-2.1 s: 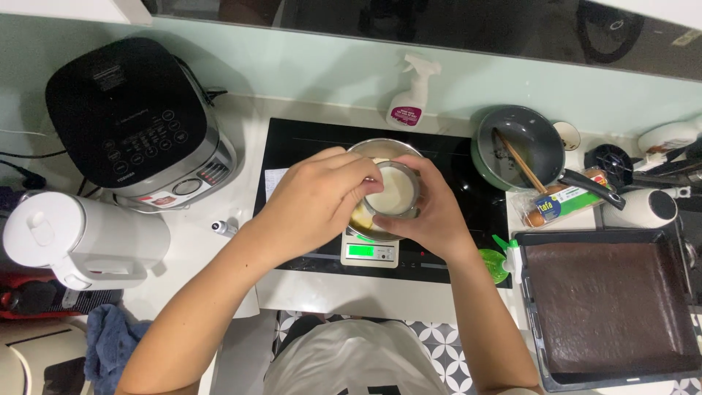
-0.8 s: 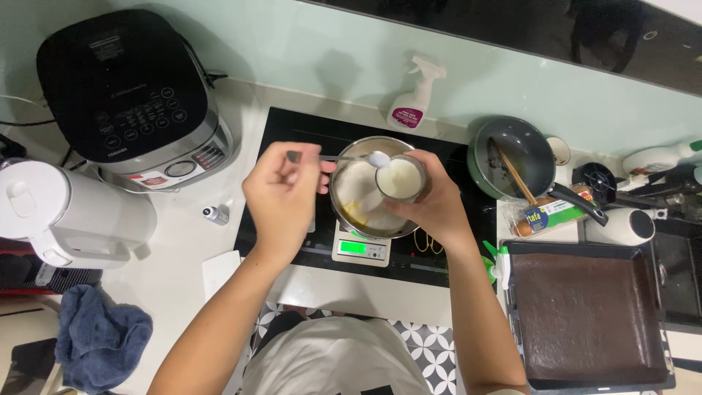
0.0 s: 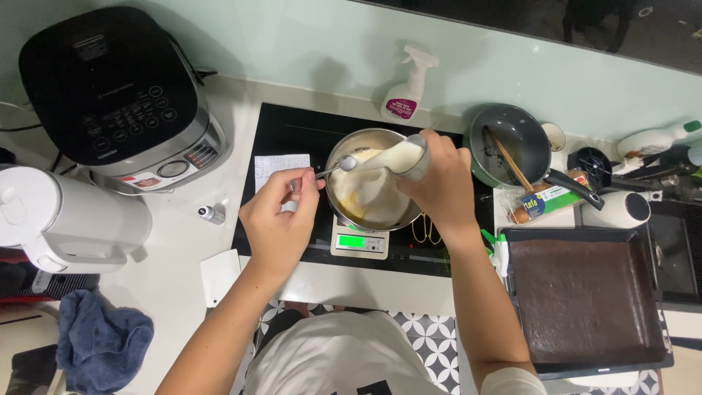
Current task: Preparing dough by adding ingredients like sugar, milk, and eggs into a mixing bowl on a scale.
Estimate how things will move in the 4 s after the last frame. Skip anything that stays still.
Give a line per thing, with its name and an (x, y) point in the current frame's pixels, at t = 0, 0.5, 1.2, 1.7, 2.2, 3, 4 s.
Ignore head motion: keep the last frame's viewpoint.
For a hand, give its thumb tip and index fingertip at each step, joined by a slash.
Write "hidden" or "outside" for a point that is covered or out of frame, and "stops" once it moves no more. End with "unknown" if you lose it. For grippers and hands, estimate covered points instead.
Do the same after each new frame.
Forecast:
clear drinking glass: (407, 158) (401, 170) (404, 156) (395, 169) (398, 164) (478, 214) outside
long metal spoon: (318, 176) (328, 180) (317, 176) (335, 180) (345, 178) (437, 213) outside
left hand: (311, 176)/(310, 174) (320, 179)/(318, 175) (306, 179)/(306, 179) (324, 190)/(322, 183) (338, 195)/(341, 185) (384, 227)/(384, 225) (689, 262)/(697, 236)
right hand: (399, 180)/(416, 138) (399, 195)/(408, 143) (390, 181)/(412, 131) (395, 198)/(383, 149) (410, 171)/(381, 144) (452, 237)/(497, 192) outside

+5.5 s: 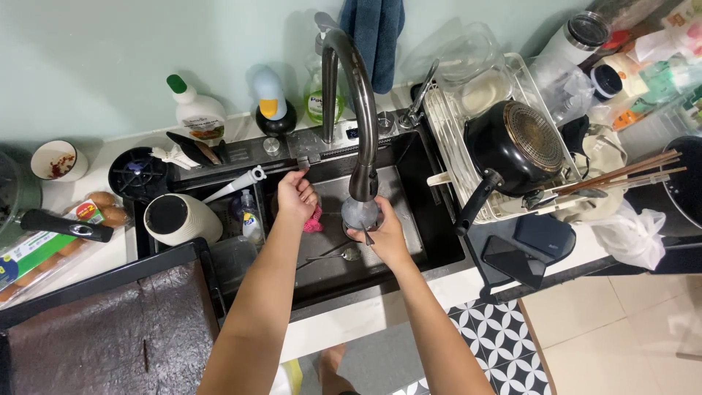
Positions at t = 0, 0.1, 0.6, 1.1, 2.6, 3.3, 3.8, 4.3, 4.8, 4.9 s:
clear drinking glass: (361, 214) (360, 215) (315, 253) outside outside outside outside outside outside outside
long metal spoon: (366, 235) (366, 236) hidden hidden outside outside outside outside outside outside
left hand: (300, 172)/(305, 169) (299, 172)/(304, 170) (318, 336)/(318, 289) outside outside outside outside outside outside outside
right hand: (348, 233)/(367, 199) (348, 234)/(368, 200) (307, 282)/(321, 235) outside outside outside outside outside outside outside

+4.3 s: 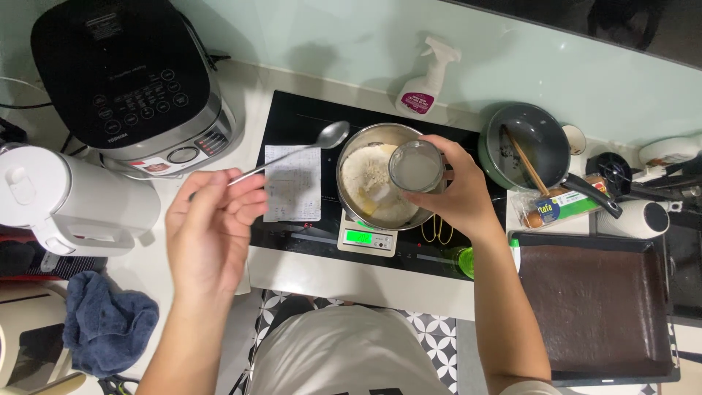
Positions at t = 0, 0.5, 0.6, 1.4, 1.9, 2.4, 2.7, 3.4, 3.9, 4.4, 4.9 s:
clear drinking glass: (417, 168) (411, 169) (409, 169) (403, 167) (412, 161) (402, 168) (403, 168) (415, 160) stops
long metal spoon: (274, 161) (182, 257) (187, 263) (191, 266) stops
left hand: (218, 178)/(232, 178) (149, 264)/(159, 266) (150, 272)/(161, 274) (153, 276)/(163, 277) stops
right hand: (404, 197)/(421, 140) (399, 197)/(415, 139) (399, 198)/(414, 140) (408, 195)/(401, 142) (402, 187)/(414, 134) (405, 194)/(400, 141) (412, 197)/(398, 145) (409, 188)/(417, 130) (415, 194)/(404, 139) (412, 193)/(408, 137) (412, 192)/(411, 134)

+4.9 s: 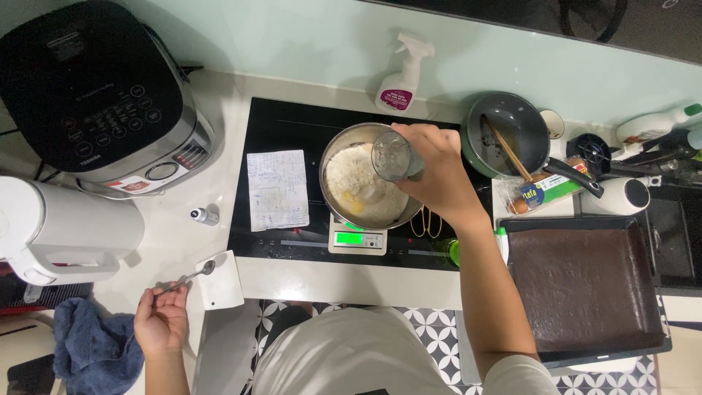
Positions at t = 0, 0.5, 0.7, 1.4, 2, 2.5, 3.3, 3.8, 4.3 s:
clear drinking glass: (396, 156) (397, 158) (397, 157) (397, 159) (400, 156) (399, 150) (404, 159) (418, 174) (423, 268)
long metal spoon: (184, 280) (187, 278) (186, 278) (186, 280) (187, 281) (188, 281) (190, 282) (221, 257) (401, 278)
left hand: (145, 292)/(158, 292) (146, 291)/(159, 291) (146, 292)/(158, 292) (147, 292)/(158, 292) (148, 293)/(159, 293) (148, 294)/(159, 295) (150, 293)/(161, 293) (193, 266)/(202, 268) (402, 285)/(396, 280)
right hand: (399, 187)/(394, 128) (401, 187)/(392, 129) (402, 188)/(394, 130) (403, 190)/(392, 131) (408, 179)/(372, 151) (407, 174)/(369, 150) (409, 177)/(381, 143) (393, 198)/(433, 149) (404, 278)/(443, 241)

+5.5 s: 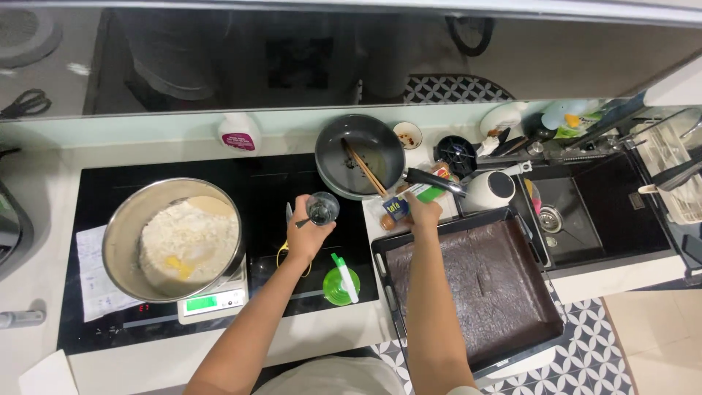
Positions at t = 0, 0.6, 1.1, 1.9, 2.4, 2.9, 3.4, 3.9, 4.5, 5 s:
clear drinking glass: (321, 210) (338, 206) stops
clear plastic egg carton: (415, 197) (426, 208) (443, 283) (447, 277) (449, 281) (459, 287) stops
brown egg: hidden hidden hidden hidden (464, 306) (459, 314) (451, 325) (194, 364) (167, 362) (153, 332)
brown egg: hidden hidden hidden hidden (485, 322) (489, 328) (494, 334) (378, 350) (329, 331) (277, 312)
left hand: (334, 224)/(312, 201) (292, 278)/(293, 246) (381, 361)/(384, 349) (430, 283)/(423, 279) (427, 280)/(421, 273) (478, 315)/(479, 313) (462, 338)/(456, 317) (209, 373)/(191, 354) (170, 365)/(144, 349) (111, 349)/(130, 323)
right hand: (408, 192)/(413, 197) (433, 195)/(426, 195) (450, 287)/(445, 269) (432, 298)/(469, 262) (515, 274)/(538, 266) (472, 335)/(486, 324) (499, 336)/(492, 322) (371, 326)/(364, 326) (280, 324)/(265, 314) (277, 325)/(262, 317)

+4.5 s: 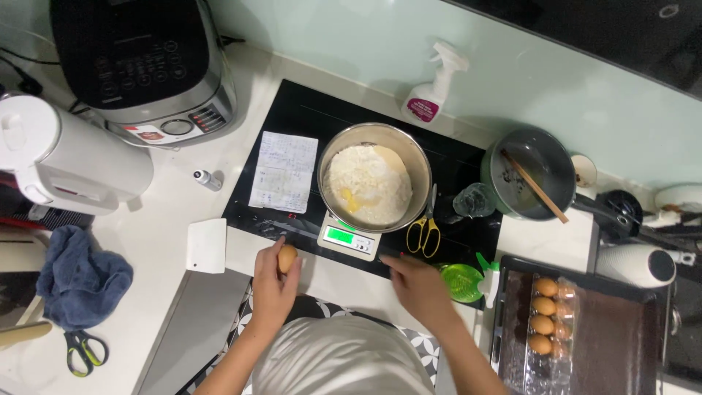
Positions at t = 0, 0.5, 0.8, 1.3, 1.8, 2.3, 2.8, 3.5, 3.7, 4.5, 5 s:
brown egg: (286, 258) (311, 227) (381, 206) (392, 176) (392, 168) (388, 163) (388, 161) stops
brown egg: (467, 298) (444, 258) (427, 230) (436, 196) (432, 187) (423, 184) stops
left hand: (298, 261)/(284, 238) (300, 224)/(313, 211) (367, 202)/(373, 192) (398, 190)/(397, 166) (399, 183)/(400, 158) (393, 178)/(394, 153) (393, 177)/(395, 151) (392, 175)/(395, 149) (391, 176)/(395, 150) (380, 176)/(390, 148) (376, 172)/(385, 149)
right hand: (395, 273)/(384, 258) (380, 273)/(370, 260) (394, 227)/(399, 197) (405, 195)/(406, 165) (398, 185)/(402, 155) (395, 179)/(401, 151) (396, 177)/(404, 150) (393, 179)/(402, 151) (394, 180)/(402, 152) (392, 180)/(398, 150) (389, 177)/(397, 150)

